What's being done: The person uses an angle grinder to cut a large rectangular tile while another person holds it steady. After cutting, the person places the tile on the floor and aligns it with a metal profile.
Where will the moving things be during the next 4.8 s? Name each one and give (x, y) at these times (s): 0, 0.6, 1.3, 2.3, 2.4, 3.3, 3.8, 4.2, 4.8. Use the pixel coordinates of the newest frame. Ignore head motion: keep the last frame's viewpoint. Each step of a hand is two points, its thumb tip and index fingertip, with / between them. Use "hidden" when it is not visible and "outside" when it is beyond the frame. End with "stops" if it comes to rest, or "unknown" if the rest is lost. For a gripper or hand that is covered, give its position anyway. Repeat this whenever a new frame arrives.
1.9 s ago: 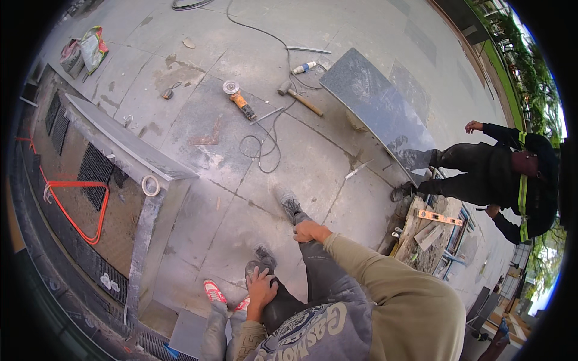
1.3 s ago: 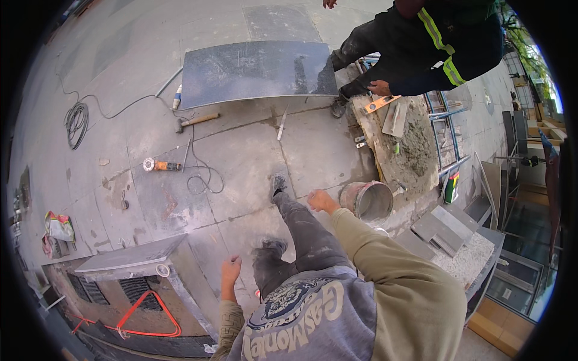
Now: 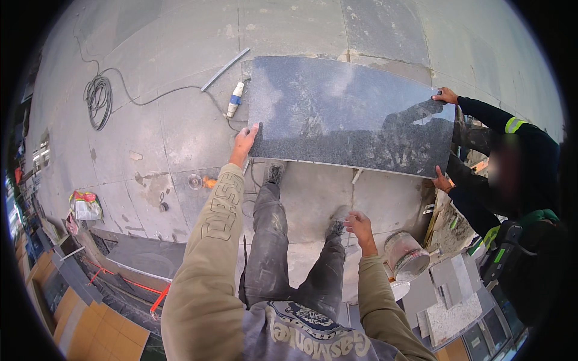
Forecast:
large dark grey rectangular tile: (352, 113) (366, 134) (383, 223) (310, 280) (303, 282) (257, 298) (261, 300) (264, 306) (271, 306)
left hand: (256, 123)/(250, 127) (249, 126)/(240, 136) (248, 213)/(253, 214) (236, 171)/(228, 175) (237, 174)/(229, 179) (232, 238)/(229, 232) (228, 262)/(233, 256) (249, 279)/(243, 279) (250, 294)/(248, 297)
right hand: (348, 216)/(348, 213) (318, 202)/(318, 199) (283, 259)/(295, 244) (243, 252)/(231, 248) (244, 260)/(232, 255) (232, 275)/(222, 263) (233, 293)/(226, 284) (243, 314)/(240, 303) (246, 286)/(253, 283)

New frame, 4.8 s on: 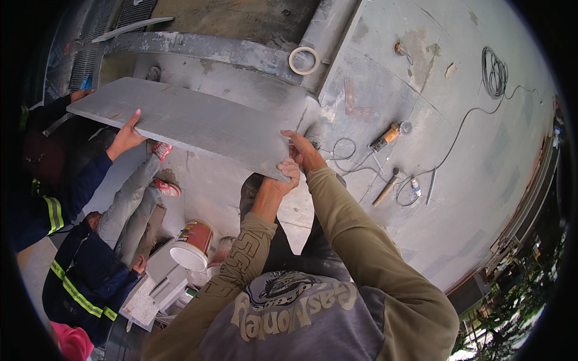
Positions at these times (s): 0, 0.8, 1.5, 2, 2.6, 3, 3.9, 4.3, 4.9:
large dark grey rectangular tile: (190, 122) (232, 102) (242, 97) (243, 89) (251, 87) (259, 91) (260, 91) (246, 86) (246, 88)
left hand: (279, 149)/(284, 155) (298, 125)/(298, 128) (305, 117)/(305, 121) (300, 130)/(298, 116) (309, 106)/(301, 93) (317, 109)/(310, 95) stops
right hand: (282, 131)/(278, 138) (294, 103)/(289, 106) (301, 99)/(297, 104) (312, 103)/(306, 98) (334, 104)/(335, 91) (324, 100)/(324, 85) (323, 97)/(321, 85) (320, 95)/(318, 84) (321, 93)/(320, 78)

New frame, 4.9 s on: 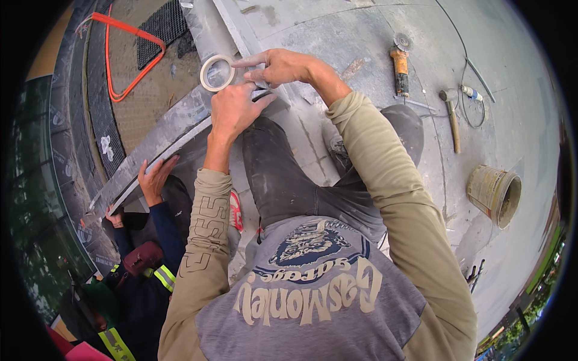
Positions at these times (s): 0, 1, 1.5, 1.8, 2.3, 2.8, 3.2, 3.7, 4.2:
large dark grey rectangular tile: (176, 147) (177, 153) (174, 159) (176, 161) (179, 158) stops
left hand: (270, 99)/(255, 92) (243, 112)/(226, 105) (242, 112)/(224, 102) (246, 111)/(222, 109) (260, 106)/(230, 100) (273, 95)/(249, 94) (272, 97)/(249, 94) (272, 97)/(250, 90) (267, 102)/(249, 94)
right hand: (250, 80)/(237, 70) (264, 82)/(253, 61) (273, 87)/(250, 73) (278, 90)/(250, 80) (275, 91)/(248, 88) (277, 93)/(249, 90) (277, 97)/(251, 92) (275, 95)/(253, 89) (276, 86)/(248, 89)

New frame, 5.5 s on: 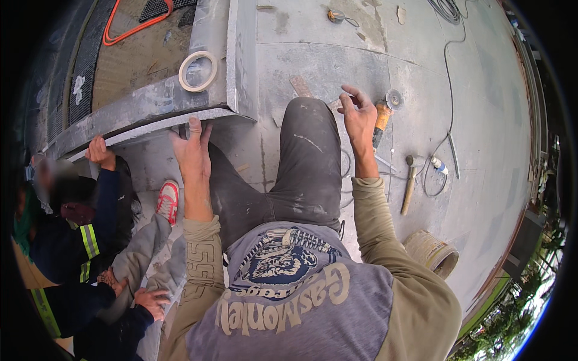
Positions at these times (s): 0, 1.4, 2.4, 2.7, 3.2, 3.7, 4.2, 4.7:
large dark grey rectangular tile: (154, 129) (139, 132) (145, 134) (144, 135) (137, 133) (133, 138) (138, 134) (141, 133)
rusty L-shaped metal square: (303, 90) (328, 66) (265, 119) (263, 120) (266, 115) (273, 108) (266, 111) (259, 118)
left hand: (193, 117)/(176, 115) (203, 110)/(184, 109) (196, 120)/(180, 117) (196, 120)/(180, 117) (199, 116)/(181, 112) (203, 114)/(185, 112) (200, 116)/(181, 112) (196, 118)/(177, 114)
right hand: (343, 96)/(343, 89) (318, 55)/(319, 56) (256, 103)/(255, 100) (256, 101)/(255, 96) (256, 97)/(254, 93) (261, 94)/(258, 89) (258, 96)/(256, 92) (254, 97)/(252, 93)

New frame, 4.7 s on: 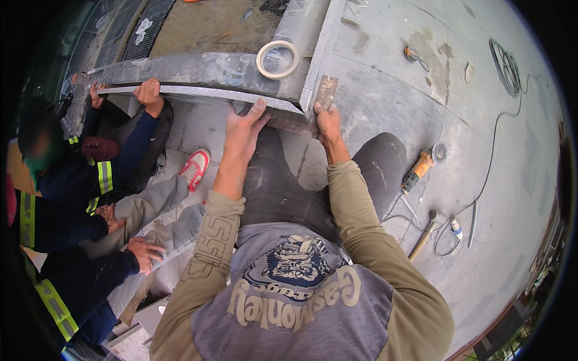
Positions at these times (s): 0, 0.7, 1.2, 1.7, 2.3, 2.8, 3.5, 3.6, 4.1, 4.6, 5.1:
large dark grey rectangular tile: (201, 93) (199, 92) (200, 96) (202, 95) (208, 91) (214, 99) (195, 97) (193, 96) (197, 97) (209, 99) (204, 93)
rusty L-shaped metal square: (312, 125) (316, 120) (321, 113) (323, 112) (318, 116) hidden hidden hidden hidden (330, 102) (315, 126)
left hand: (261, 100)/(241, 90) (264, 100)/(245, 90) (261, 108)/(250, 103) (262, 106)/(244, 104) (264, 97)/(252, 94) (283, 109)/(267, 99) (286, 106)/(265, 96) (287, 107)/(265, 97) (285, 108)/(268, 99) (278, 105)/(276, 94) (271, 104)/(275, 97)

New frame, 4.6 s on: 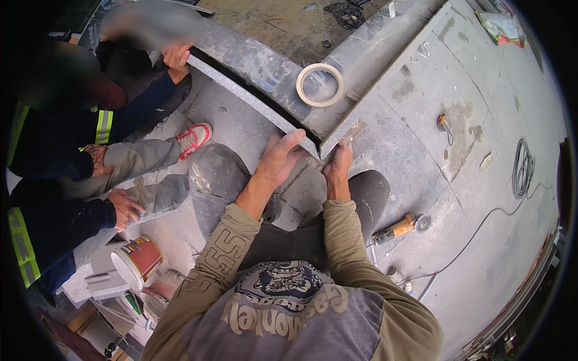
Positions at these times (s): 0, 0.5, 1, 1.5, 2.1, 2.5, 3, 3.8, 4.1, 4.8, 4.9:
large dark grey rectangular tile: (237, 90) (234, 84) (233, 82) (230, 77) (234, 82) (230, 84) (228, 78) (229, 77) (226, 75) (218, 72) (217, 73)
rusty L-shaped metal square: (348, 137) (323, 154) (321, 154) (321, 151) (319, 153) (318, 169) (324, 152) hidden hidden hidden hidden
left hand: (300, 131)/(303, 114) (294, 126)/(300, 117) (302, 126)/(270, 97) (317, 157)/(315, 137) (313, 159)/(310, 140) (312, 158)/(309, 141) (316, 156)/(312, 139) (310, 162)/(301, 135) (317, 166)/(304, 133) (320, 162)/(306, 139) (319, 162)/(305, 140)
right hand: (341, 132)/(338, 126) (338, 130)/(336, 125) (339, 130)/(335, 127) (337, 129)/(333, 124) (336, 128)/(332, 123) (329, 142)/(326, 139) (340, 128)/(336, 124) (346, 137)/(339, 136) stops

